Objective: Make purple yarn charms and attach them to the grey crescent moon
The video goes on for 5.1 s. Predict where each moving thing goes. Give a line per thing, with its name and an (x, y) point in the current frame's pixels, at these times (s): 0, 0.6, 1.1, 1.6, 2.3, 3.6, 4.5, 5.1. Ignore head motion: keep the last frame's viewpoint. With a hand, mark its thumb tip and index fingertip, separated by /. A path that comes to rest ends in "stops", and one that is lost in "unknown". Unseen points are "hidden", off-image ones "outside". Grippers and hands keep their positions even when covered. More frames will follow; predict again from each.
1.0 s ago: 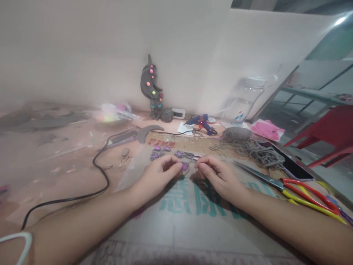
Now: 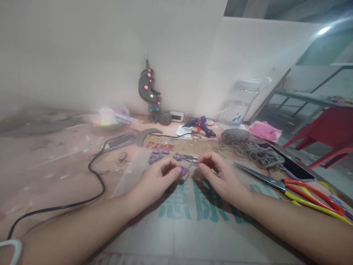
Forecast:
purple charm with grey yarn: (184, 172) (183, 173) (184, 172) (188, 174) (178, 163) (189, 175) stops
left hand: (182, 168)/(178, 174) (183, 170)/(179, 175) (184, 171)/(181, 175) (186, 174)/(183, 177) (180, 161)/(177, 168) (186, 176)/(183, 180) stops
right hand: (200, 164)/(198, 165) (197, 164)/(195, 162) (194, 171)/(186, 155) (188, 180)/(187, 174) (214, 146)/(211, 141) (194, 169)/(193, 177) (192, 173)/(193, 182) (190, 177)/(190, 179)

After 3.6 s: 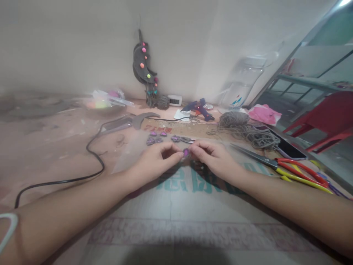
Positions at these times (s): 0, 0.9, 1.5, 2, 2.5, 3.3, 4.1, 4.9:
right hand: (190, 147)/(190, 155) (189, 151)/(189, 159) (187, 155)/(187, 157) (186, 154)/(185, 155) (188, 151)/(186, 155) (188, 150)/(185, 152) (186, 153)/(184, 153) (188, 150)/(183, 151)

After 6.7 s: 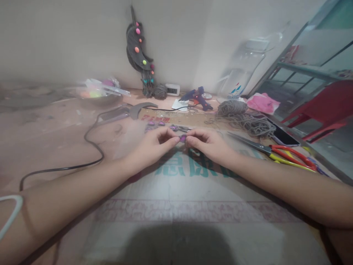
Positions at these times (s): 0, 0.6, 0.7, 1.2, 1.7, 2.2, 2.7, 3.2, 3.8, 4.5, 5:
purple charm with grey yarn: (183, 138) (181, 136) (181, 136) (179, 139) (176, 138) stops
small metal thread snips: (186, 130) (186, 130) (186, 130) (186, 130) (186, 130) (190, 129) (196, 117) (196, 128) (192, 133) stops
left hand: (181, 139)/(176, 143) (179, 136)/(177, 138) (182, 139)/(181, 137) (180, 138)/(175, 141) (180, 135)/(174, 139) (180, 134)/(174, 139) (179, 135)/(172, 137) (175, 131)/(168, 135) (177, 133)/(170, 136) stops
right hand: (185, 139)/(184, 144) (184, 144)/(182, 145) (184, 144)/(183, 147) (187, 137)/(185, 141) (199, 122)/(200, 122) (196, 131)/(192, 129) (204, 119)/(197, 117) (200, 129)/(193, 130) (196, 134)/(190, 135) stops

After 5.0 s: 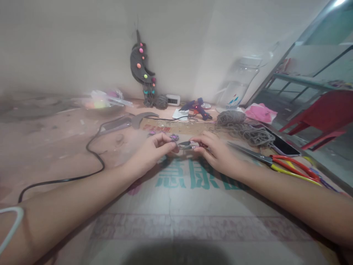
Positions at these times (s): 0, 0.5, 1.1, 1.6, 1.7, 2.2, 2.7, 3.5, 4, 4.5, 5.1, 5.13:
purple charm with grey yarn: (177, 146) (179, 148) (179, 147) (177, 146) (177, 146) (178, 146) (177, 146) (179, 149) (185, 160) (180, 150) (176, 143) (176, 143)
small metal thread snips: (192, 145) (193, 145) (195, 142) (194, 144) (194, 144) (193, 144) (194, 145) (200, 141) (191, 146) (199, 137) (197, 143) (196, 143)
left hand: (178, 143)/(172, 148) (181, 145)/(176, 150) (181, 145)/(175, 149) (181, 144)/(176, 148) (182, 144)/(176, 148) (181, 144)/(175, 148) (180, 144)/(175, 149) (180, 150)/(178, 153) (182, 160)/(184, 161) (179, 149)/(178, 152) (179, 141)/(177, 146) (178, 141)/(177, 146)
right hand: (195, 146)/(189, 144) (195, 147)/(190, 144) (198, 143)/(193, 141) (197, 146)/(190, 142) (196, 147)/(190, 142) (196, 147)/(190, 143) (196, 146)/(191, 144) (200, 139)/(195, 146) (195, 145)/(194, 153) (200, 136)/(195, 143) (195, 145)/(189, 141) (195, 145)/(189, 142)

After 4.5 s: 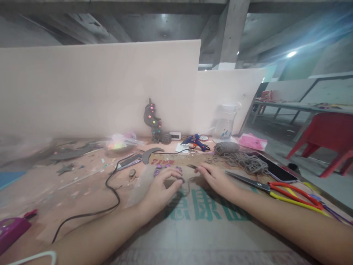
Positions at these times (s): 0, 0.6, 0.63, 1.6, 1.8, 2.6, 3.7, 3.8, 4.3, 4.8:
small metal thread snips: (197, 169) (196, 174) (195, 174) (193, 179) (193, 180) (196, 172) (196, 160) (195, 157) (191, 157) (192, 158)
left hand: (181, 181)/(181, 183) (180, 174)/(179, 178) (180, 173)/(179, 178) (182, 178)/(181, 183) (182, 177)/(181, 184) (181, 177)/(179, 178) (183, 180)/(183, 183) stops
right hand: (199, 167)/(196, 174) (195, 176)/(190, 172) (195, 176)/(190, 173) (193, 182)/(189, 178) (193, 182)/(189, 179) (195, 174)/(190, 173) (199, 162)/(192, 154) (197, 160)/(190, 153) (192, 156)/(189, 153) (184, 177)/(183, 180)

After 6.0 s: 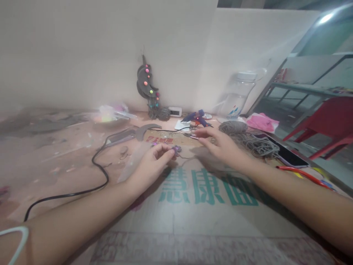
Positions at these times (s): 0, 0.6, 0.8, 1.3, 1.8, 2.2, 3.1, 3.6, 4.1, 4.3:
purple charm with grey yarn: (174, 153) (176, 154) (175, 153) (170, 150) stops
small metal thread snips: (195, 137) (197, 139) (199, 137) (195, 143) (193, 160) (192, 157) (193, 156) (193, 157) (194, 167) (194, 157)
right hand: (198, 141)/(193, 136) (202, 139)/(197, 136) (205, 138)/(199, 136) (198, 145)/(198, 147) (194, 163)/(185, 155) (193, 156)/(187, 160) (193, 157)/(185, 158) (192, 160)/(185, 160) (195, 170)/(185, 161) (194, 160)/(186, 153)

